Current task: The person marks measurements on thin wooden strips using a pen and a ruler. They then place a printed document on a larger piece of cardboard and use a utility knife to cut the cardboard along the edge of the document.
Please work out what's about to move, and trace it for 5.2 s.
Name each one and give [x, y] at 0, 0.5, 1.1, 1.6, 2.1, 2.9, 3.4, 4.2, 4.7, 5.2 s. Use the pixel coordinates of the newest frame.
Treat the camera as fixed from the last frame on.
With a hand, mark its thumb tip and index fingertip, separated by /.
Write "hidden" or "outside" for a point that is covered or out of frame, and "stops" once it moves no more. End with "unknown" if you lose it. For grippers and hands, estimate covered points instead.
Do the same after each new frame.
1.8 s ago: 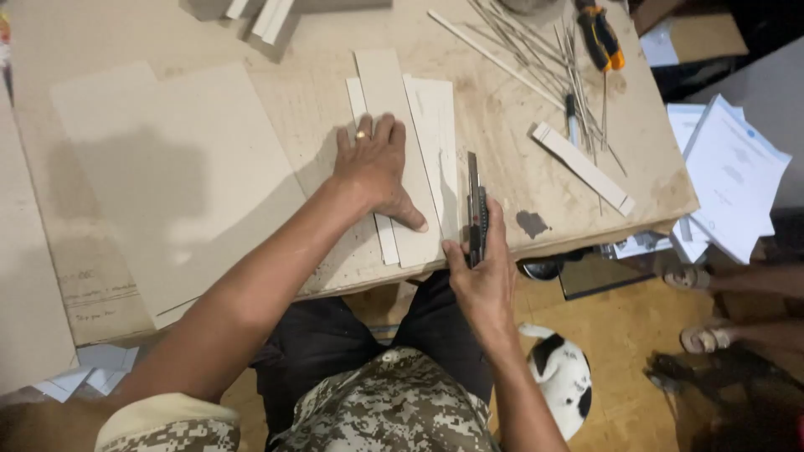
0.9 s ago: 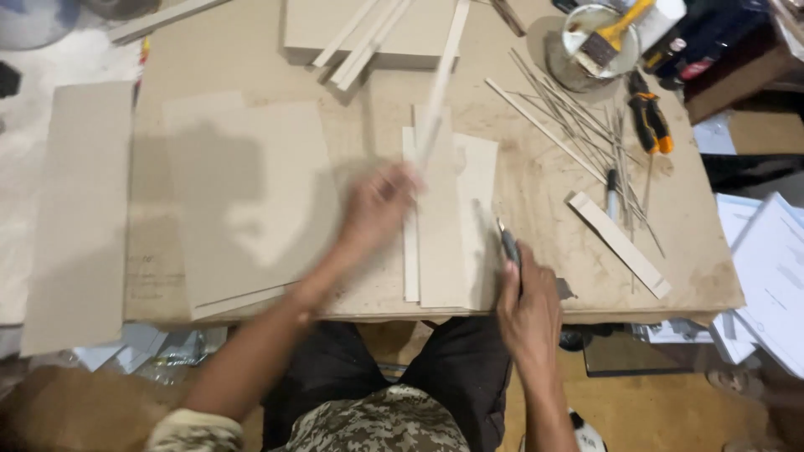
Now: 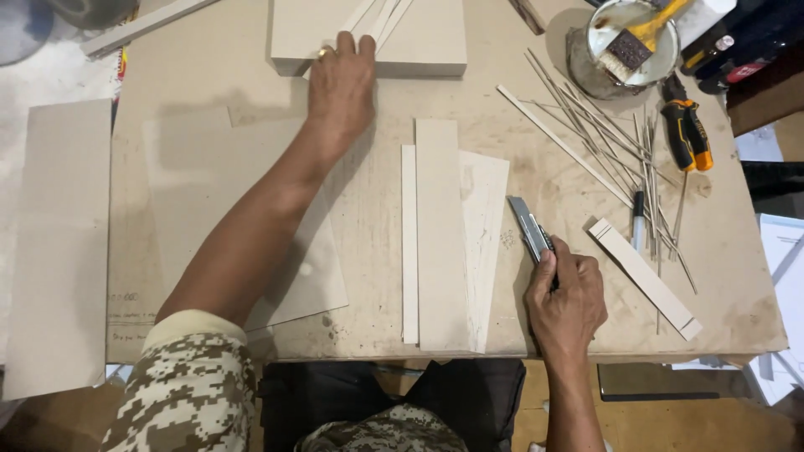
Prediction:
grey utility knife with red tip: [533, 236] [533, 235] [559, 239] [563, 253] stops
grey pen with black grip: [638, 221] [638, 221] [638, 221] [638, 221] [638, 221] [638, 221] [638, 221] [638, 221] [643, 221] [689, 199]
bunch of thin pale strips: [372, 20] [370, 12] [340, 28] [310, 309] [335, 349] [150, 390] [164, 338] [210, 335] [265, 309] [193, 326]
left hand: [338, 88]/[363, 60] [313, 50]/[340, 33] [302, 70]/[331, 56] [322, 287]/[331, 251] [333, 333]/[355, 305] [252, 320]/[271, 287] [235, 314]/[239, 296] [231, 309]/[237, 301] [228, 313]/[243, 301] [236, 319]/[243, 312]
right hand: [550, 256]/[554, 240] [552, 255]/[555, 240] [553, 254]/[577, 238] [461, 278]/[476, 245] [431, 281]/[430, 264] [353, 268]/[385, 225] [363, 257]/[382, 203] [357, 242]/[358, 214] [660, 251]/[649, 240] [678, 197]/[702, 168]

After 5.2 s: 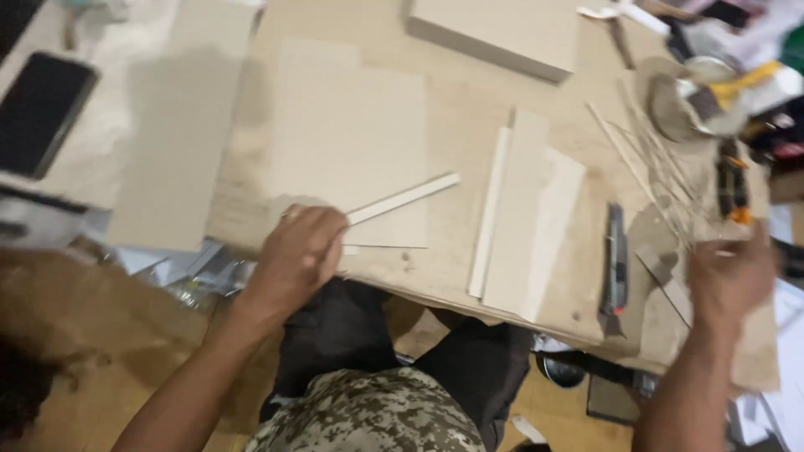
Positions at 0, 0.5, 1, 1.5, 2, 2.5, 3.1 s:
grey pen with black grip: [726, 249] [583, 213] [522, 233] [485, 229] [427, 186] [426, 180] [429, 185]
bunch of thin pale strips: [371, 211] [363, 203] [361, 202] [361, 201] [353, 199] stops
left hand: [333, 238]/[345, 232] [339, 232]/[349, 227] [335, 236]/[350, 225] [347, 225]/[349, 219] [336, 217]/[345, 215] [337, 222]/[347, 212] [340, 209]/[347, 211]
right hand: [723, 241]/[751, 221] [580, 216]/[566, 211] [519, 245]/[554, 191] [460, 207]/[454, 184] [396, 175]/[385, 170] [380, 178]/[375, 175] [377, 191]/[377, 189]

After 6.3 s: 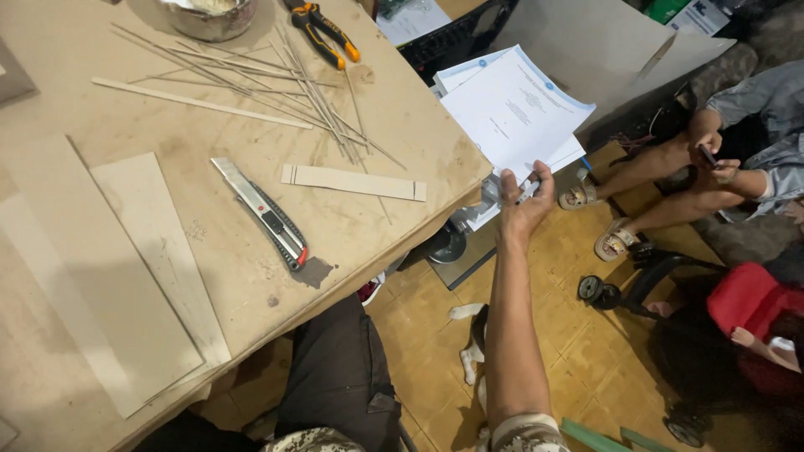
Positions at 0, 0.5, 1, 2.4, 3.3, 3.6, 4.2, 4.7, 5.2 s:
grey pen with black grip: [526, 193] [515, 201] [514, 215] outside outside outside outside outside outside
right hand: [502, 173]/[535, 164] [500, 182]/[530, 179] [505, 188]/[529, 168] outside outside outside outside outside outside

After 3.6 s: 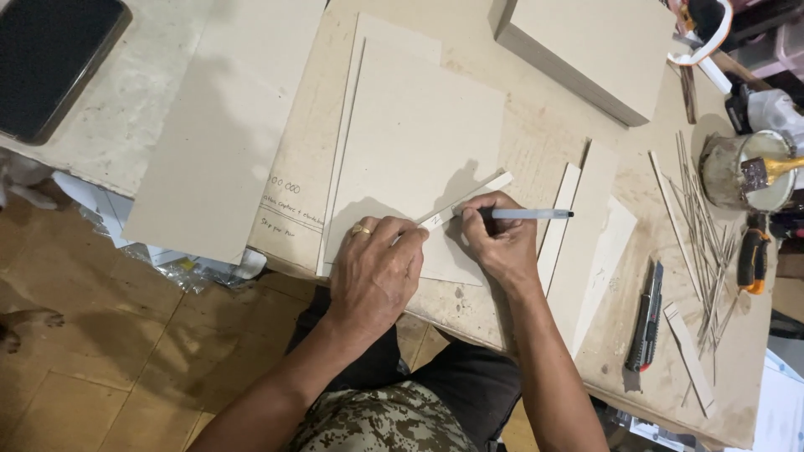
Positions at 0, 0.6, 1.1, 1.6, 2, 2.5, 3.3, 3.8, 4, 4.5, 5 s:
grey pen with black grip: [515, 213] [529, 205] [526, 207] [568, 207] [523, 222] [497, 221] [536, 210] [521, 218] [521, 216] [510, 212] [512, 214]
thin pale strip: hidden hidden hidden [442, 218] [405, 186] stops
left hand: [411, 239]/[424, 237] [413, 240]/[426, 237] [415, 240]/[427, 237] [422, 239]/[432, 232] [408, 233]/[415, 217] [404, 243]/[411, 249] [406, 231]/[410, 240] [402, 242]/[410, 245] stops
right hand: [463, 207]/[460, 205] [474, 200]/[469, 198] [472, 203]/[469, 201] [519, 193]/[514, 192] [459, 215]/[454, 211] [441, 216]/[436, 213] [484, 199]/[478, 198] [466, 210]/[462, 207] [468, 207]/[463, 204] [459, 207]/[455, 205] [460, 213]/[457, 211]

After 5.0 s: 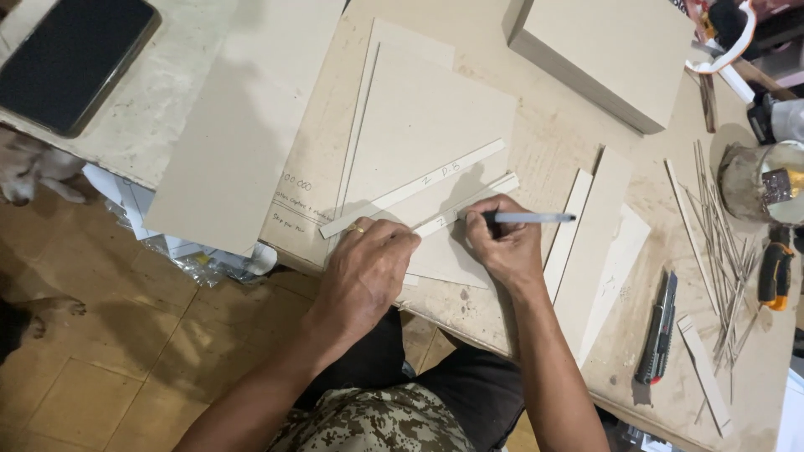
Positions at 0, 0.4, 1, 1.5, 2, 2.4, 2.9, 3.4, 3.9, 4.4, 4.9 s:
grey pen with black grip: [520, 217] [524, 213] [531, 209] [533, 211] [577, 210] [573, 214] [514, 222] [510, 218] [526, 215] stops
thin pale strip: hidden hidden hidden hidden [433, 225] [418, 188] stops
left hand: [407, 244]/[419, 246] [410, 244]/[419, 246] [408, 245]/[418, 247] [409, 245]/[420, 247] [412, 244]/[422, 246] [413, 211]/[412, 197] [414, 244]/[424, 242] stops
right hand: [469, 215]/[465, 212] [476, 208]/[473, 206] [479, 207]/[475, 204] [482, 206]/[479, 204] [530, 194]/[526, 194] [521, 197]/[517, 196] [460, 217]/[454, 214] [460, 217]/[455, 213] [471, 213]/[467, 210] [474, 206]/[470, 202] [469, 212]/[467, 208]

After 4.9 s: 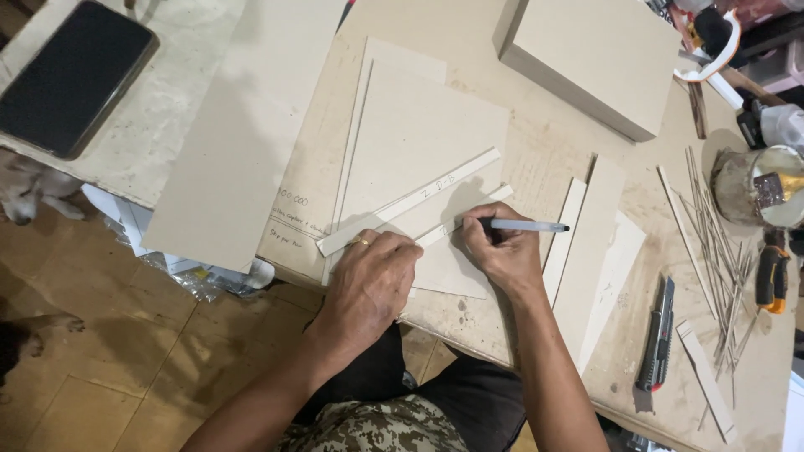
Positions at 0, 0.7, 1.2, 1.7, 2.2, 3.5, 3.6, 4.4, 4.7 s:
grey pen with black grip: [515, 225] [536, 217] [526, 219] [567, 221] [532, 232] [509, 229] [511, 225] [514, 230] [541, 220]
thin pale strip: hidden hidden hidden [431, 237] [412, 204] stops
left hand: [410, 256]/[421, 257] [408, 255]/[421, 257] [409, 256]/[422, 257] [409, 255]/[423, 256] [416, 245]/[421, 236] [415, 255]/[427, 252] stops
right hand: [464, 222]/[462, 218] [481, 212]/[476, 207] [474, 214]/[471, 210] [510, 207]/[505, 205] [478, 221]/[473, 219] [458, 228]/[454, 226] [463, 224]/[458, 221] [462, 235]/[459, 229] [482, 216]/[478, 212]

